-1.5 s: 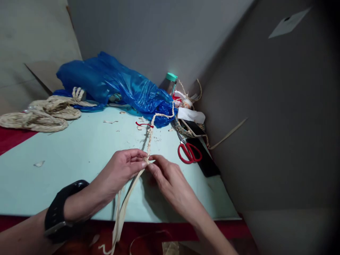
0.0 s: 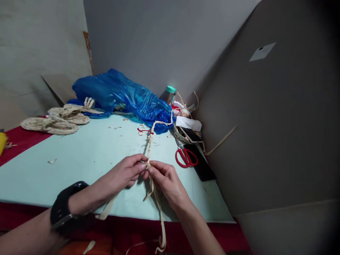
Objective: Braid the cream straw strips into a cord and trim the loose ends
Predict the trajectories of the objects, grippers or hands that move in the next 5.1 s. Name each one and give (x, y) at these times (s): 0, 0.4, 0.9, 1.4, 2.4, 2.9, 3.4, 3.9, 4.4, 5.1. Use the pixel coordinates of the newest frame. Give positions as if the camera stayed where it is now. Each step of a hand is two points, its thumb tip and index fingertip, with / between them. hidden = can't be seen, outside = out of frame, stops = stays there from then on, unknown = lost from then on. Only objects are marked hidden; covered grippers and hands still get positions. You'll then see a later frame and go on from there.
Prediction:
left hand: (150, 163)/(149, 166) (148, 170)/(145, 175) (147, 169)/(147, 176) (153, 172)/(151, 173) (145, 180)/(144, 192) (144, 193)/(153, 185) (146, 173)/(145, 174) (154, 169)/(154, 163) (151, 170)/(149, 170) (150, 170)/(148, 166)
right hand: (147, 167)/(144, 179) (151, 176)/(146, 179) (144, 195)/(138, 179) (147, 169)/(142, 172) (148, 171)/(144, 183) (148, 170)/(140, 169) (152, 169)/(149, 183) (152, 170)/(146, 183) (160, 182)/(152, 186) (149, 170)/(146, 166)

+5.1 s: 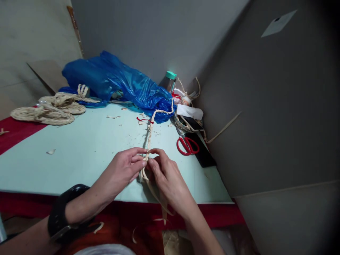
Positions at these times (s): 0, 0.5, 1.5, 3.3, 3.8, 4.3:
cream braided straw cord: (149, 140) (152, 140) (156, 143) (147, 142) (147, 141) (149, 143)
left hand: (153, 158)/(150, 154) (140, 163)/(139, 172) (162, 168)/(158, 165) (147, 168)/(147, 166) (145, 171)/(152, 165) (143, 169)/(146, 176)
right hand: (152, 158)/(148, 155) (150, 158)/(148, 175) (155, 163)/(153, 174) unknown

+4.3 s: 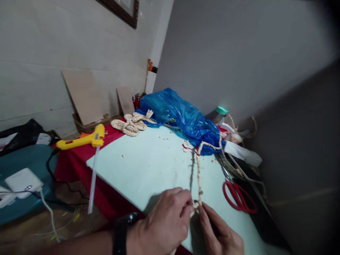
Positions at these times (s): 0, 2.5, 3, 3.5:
yellow hot glue gun: (90, 140) (102, 132) (106, 130) (111, 132)
left hand: (190, 203)/(191, 213) (103, 136)/(95, 138) (107, 133)/(100, 137) (177, 140)/(175, 144)

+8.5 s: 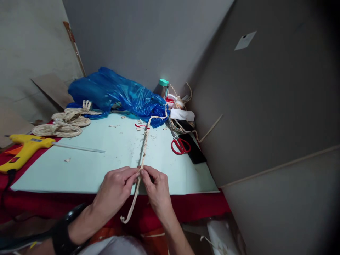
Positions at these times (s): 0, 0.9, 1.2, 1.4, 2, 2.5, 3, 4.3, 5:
left hand: (137, 173)/(142, 178) (146, 169)/(145, 174) (150, 173)/(148, 177) (151, 173)/(147, 182) (145, 173)/(146, 174) (133, 180)/(137, 187) (135, 187)/(142, 191) (146, 179)/(146, 186) (139, 182)/(142, 186)
right hand: (142, 170)/(136, 178) (145, 171)/(136, 174) (149, 181)/(140, 174) (155, 191)/(147, 192) (145, 175)/(140, 171) (139, 175)/(136, 180) (139, 176)/(135, 181) (147, 194)/(138, 192) (136, 177)/(129, 185)

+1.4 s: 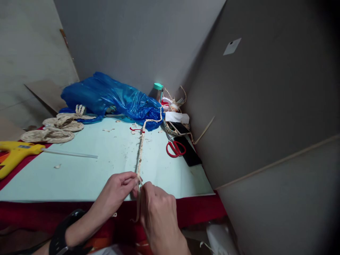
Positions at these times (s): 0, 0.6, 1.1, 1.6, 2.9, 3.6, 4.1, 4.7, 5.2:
cream braided straw cord: (141, 153) (138, 151) (137, 152) (136, 154) (139, 156) (135, 154) (137, 153) (138, 153) (137, 159)
left hand: (144, 177)/(140, 187) (137, 178)/(140, 178) (126, 185)/(129, 192) (127, 193)/(134, 197) (139, 184)/(139, 191) (131, 187)/(135, 191) (119, 192)/(125, 199) (134, 181)/(137, 183) (138, 187)/(137, 194)
right hand: (149, 195)/(140, 197) (137, 180)/(133, 175) (132, 179)/(129, 185) (132, 180)/(127, 187) (139, 199)/(131, 198) (128, 181)/(122, 191) (131, 180)/(125, 192) (134, 183)/(126, 193) (139, 201)/(131, 201)

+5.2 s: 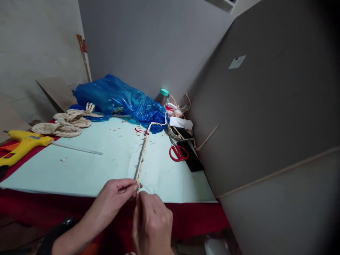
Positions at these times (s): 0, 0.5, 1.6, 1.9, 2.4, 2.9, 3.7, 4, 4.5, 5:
cream braided straw cord: (142, 158) (138, 162) (135, 168) (139, 164) (140, 167) (136, 170) (137, 166) (138, 169) (142, 168) (140, 170)
left hand: (142, 186)/(140, 193) (137, 192)/(139, 191) (135, 207)/(134, 195) (135, 185)/(136, 174) (142, 185)/(143, 177) (137, 187)/(140, 179) unknown
right hand: (143, 200)/(134, 200) (138, 206)/(133, 194) unknown

